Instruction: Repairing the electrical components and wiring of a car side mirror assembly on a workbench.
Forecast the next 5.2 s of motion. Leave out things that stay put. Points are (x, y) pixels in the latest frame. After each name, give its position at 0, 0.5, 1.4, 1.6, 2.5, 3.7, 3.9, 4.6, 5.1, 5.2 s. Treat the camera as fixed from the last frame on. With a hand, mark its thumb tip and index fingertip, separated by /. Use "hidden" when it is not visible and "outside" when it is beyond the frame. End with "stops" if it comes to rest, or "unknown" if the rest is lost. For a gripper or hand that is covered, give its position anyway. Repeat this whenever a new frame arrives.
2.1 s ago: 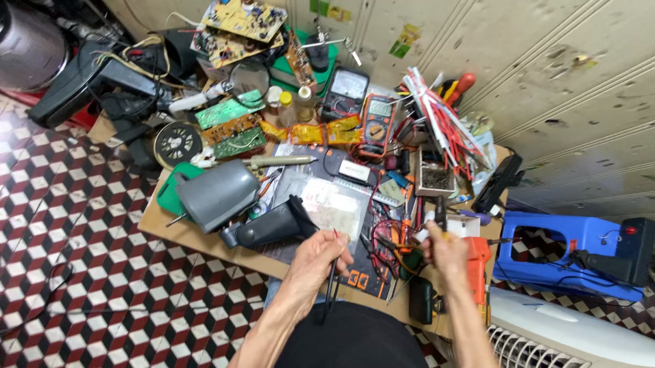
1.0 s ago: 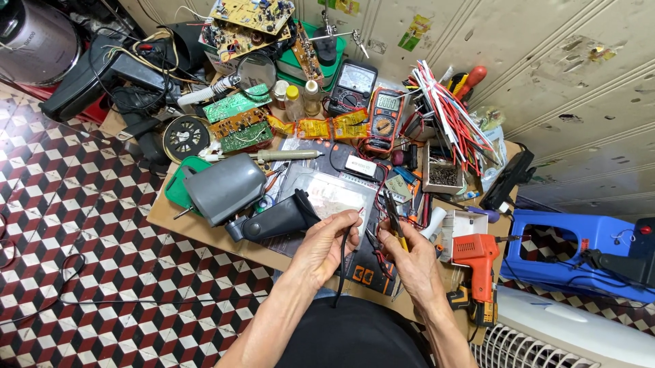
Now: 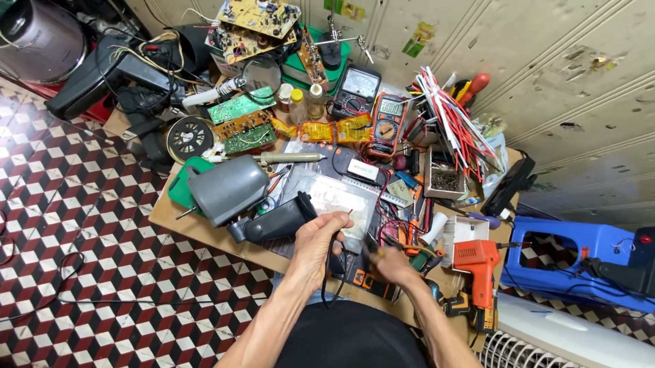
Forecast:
black electrical cord: (329, 260) (327, 261) (326, 270) (324, 275) (332, 267) (332, 269) (334, 269) (344, 266) stops
yellow-handled wire cutters: (372, 246) (368, 236) (365, 231) (369, 231) (369, 228) (367, 232) (369, 234) stops
right hand: (372, 258)/(370, 258) (365, 247)/(370, 236) (374, 248)/(383, 225) (380, 251)/(390, 222) (362, 241)/(379, 228) (360, 250)/(373, 227) (361, 250)/(371, 233) (366, 245)/(370, 238) stops

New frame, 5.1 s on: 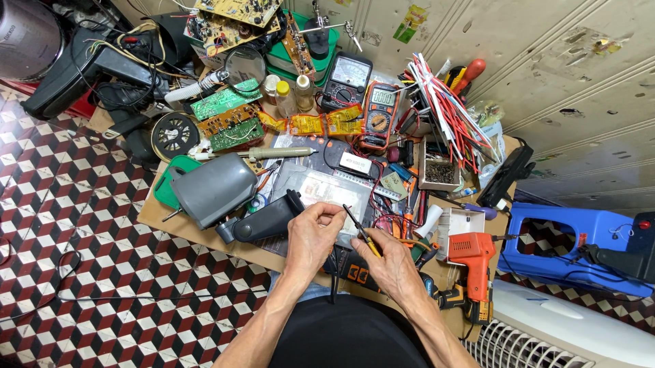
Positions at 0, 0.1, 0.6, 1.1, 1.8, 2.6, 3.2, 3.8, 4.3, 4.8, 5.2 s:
black electrical cord: (335, 266) (335, 265) (337, 265) (336, 265) (305, 269) (300, 271) (311, 268) (305, 283) (329, 274) (308, 282) (326, 277)
yellow-handled wire cutters: (364, 234) (363, 234) (366, 232) (365, 233) (362, 237) (370, 223) (340, 208) stops
left hand: (343, 213)/(342, 213) (343, 213)/(342, 213) (347, 213)/(345, 213) (345, 215)/(344, 214) (338, 224)/(339, 226) (313, 227)/(322, 229) (340, 219)/(345, 230) (346, 229)/(347, 230) (351, 230)/(351, 228) (347, 226)/(351, 231) (351, 227)/(351, 224)
right hand: (354, 243)/(364, 232) (355, 244)/(365, 231) (358, 243)/(365, 231) (357, 242)/(363, 237) (362, 248)/(368, 236) (366, 217)/(374, 216) (355, 235)/(352, 217) (365, 234)/(365, 226) (363, 230)/(361, 234) (361, 231)/(359, 222) (367, 224)/(358, 234)

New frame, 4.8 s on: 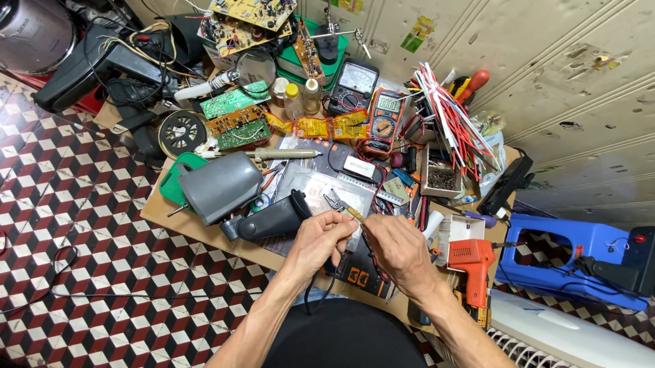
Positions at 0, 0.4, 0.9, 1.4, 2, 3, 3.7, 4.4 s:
black electrical cord: (313, 278) (330, 274) (331, 276) (325, 275) (338, 238) (335, 238) (338, 241) (352, 236)
left hand: (353, 224)/(356, 230) (357, 225)/(357, 223) (357, 228)/(356, 228) (358, 234)/(359, 235) (358, 233)/(357, 230) (354, 232)/(351, 234) (354, 236)/(353, 238) (306, 161)/(302, 155)
right hand: (367, 229)/(366, 220) (372, 223)/(362, 234) (370, 234)/(369, 222) (370, 234)/(368, 220) (375, 233)/(374, 240) (367, 234)/(367, 222) (374, 241)/(364, 229) (351, 213)/(357, 203)

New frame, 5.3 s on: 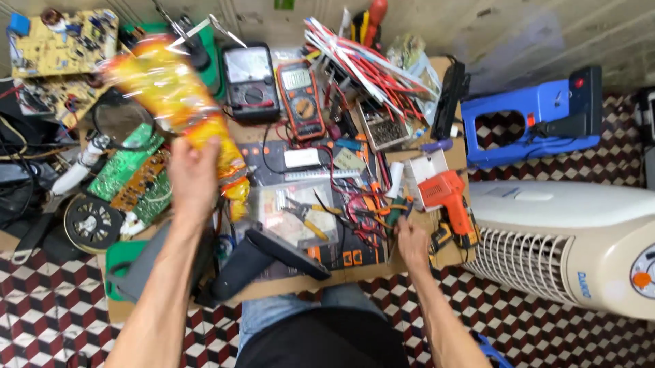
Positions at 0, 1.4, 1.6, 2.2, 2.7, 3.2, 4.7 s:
strip of yellow plastic packets: (189, 112) (323, 236) (316, 229) (314, 227) (320, 240) (310, 231) (304, 207)
green utility knife: (398, 213) (388, 199) (405, 214) (378, 233) (363, 251) hidden (351, 230)
left hand: (214, 139)/(213, 136) (335, 260)/(323, 227) (324, 245)/(318, 227) (318, 244)/(314, 231) (323, 254)/(318, 242) (322, 242)/(318, 236) (318, 258)/(307, 236)
right hand: (402, 219)/(399, 233) (378, 217)/(408, 205) (410, 212)/(405, 214) (387, 248)/(363, 230) (338, 259)/(325, 217) (334, 246)/(324, 225) (328, 217)/(324, 221)

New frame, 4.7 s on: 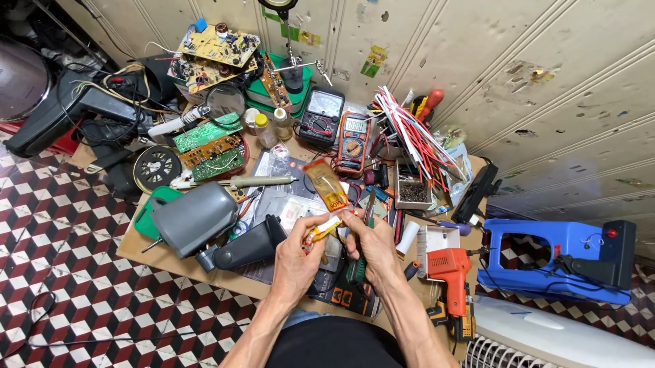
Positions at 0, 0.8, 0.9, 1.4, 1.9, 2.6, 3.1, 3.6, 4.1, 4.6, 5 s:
strip of yellow plastic packets: (331, 199) (328, 204) (325, 221) (334, 222) (325, 214) (334, 215) (346, 223) (340, 225) (356, 215) (332, 199) (349, 208)
green utility knife: (359, 256) (361, 238) (364, 243) (359, 245) (354, 252) (368, 276) (372, 280) (359, 286) (371, 291) (363, 272) (363, 274)
white electrical plug: (329, 224) (329, 227) (330, 227) (337, 233) (332, 233) (329, 231) (328, 231) (326, 240) (320, 228) (330, 238) (332, 231)
left hand: (325, 239)/(324, 217) (324, 244)/(323, 214) (325, 243)/(323, 212) (333, 223)/(340, 222) (322, 221)/(330, 223) (327, 231)/(320, 218) (336, 243)/(330, 236) (336, 248)/(332, 239) (328, 238)/(324, 230) (323, 229)/(328, 223) (321, 222)/(327, 224)
right hand: (346, 213)/(341, 219) (343, 224)/(340, 225) (344, 223)/(340, 220) (349, 225)/(351, 218) (344, 228)/(349, 225) (351, 238)/(341, 228) (349, 246)/(344, 238) (343, 246)/(342, 239) (354, 251)/(354, 245) (344, 225)/(341, 224) (350, 224)/(347, 231)

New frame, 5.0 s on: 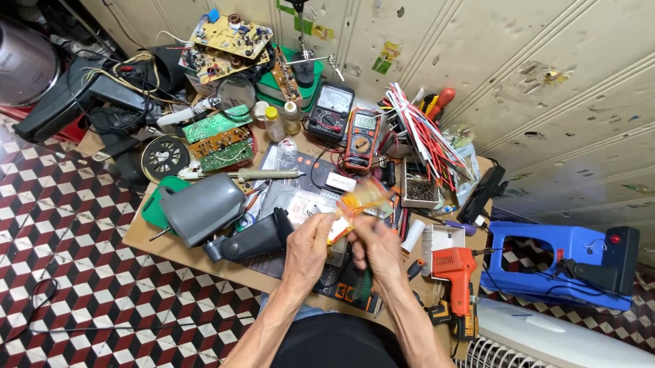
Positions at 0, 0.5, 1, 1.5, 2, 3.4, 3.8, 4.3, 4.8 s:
strip of yellow plastic packets: (356, 204) (362, 189) (341, 199) (347, 202) (339, 191) (319, 207) (304, 212) (224, 222) (184, 103)
green utility knife: (368, 271) (366, 265) (363, 258) (356, 270) (341, 272) (341, 244) (339, 259) (329, 228) (322, 219)
white electrical plug: (339, 227) (338, 225) (331, 221) (339, 227) hidden (311, 234) (320, 220) (329, 178) (305, 197)
left hand: (328, 218)/(334, 220) (327, 218)/(335, 218) (321, 215)/(328, 216) (329, 218)/(336, 218) (326, 223)/(336, 226) (296, 218)/(300, 210) (291, 199)/(301, 190) (225, 193)/(228, 189) (181, 97)/(173, 88)
right hand: (356, 221)/(353, 228) (342, 231)/(345, 218) (344, 233)/(344, 232) (354, 224)/(351, 227) (340, 226)/(333, 226) (321, 233)/(328, 227) (331, 217)/(322, 213) (339, 177)/(338, 172) (310, 202)/(310, 198)

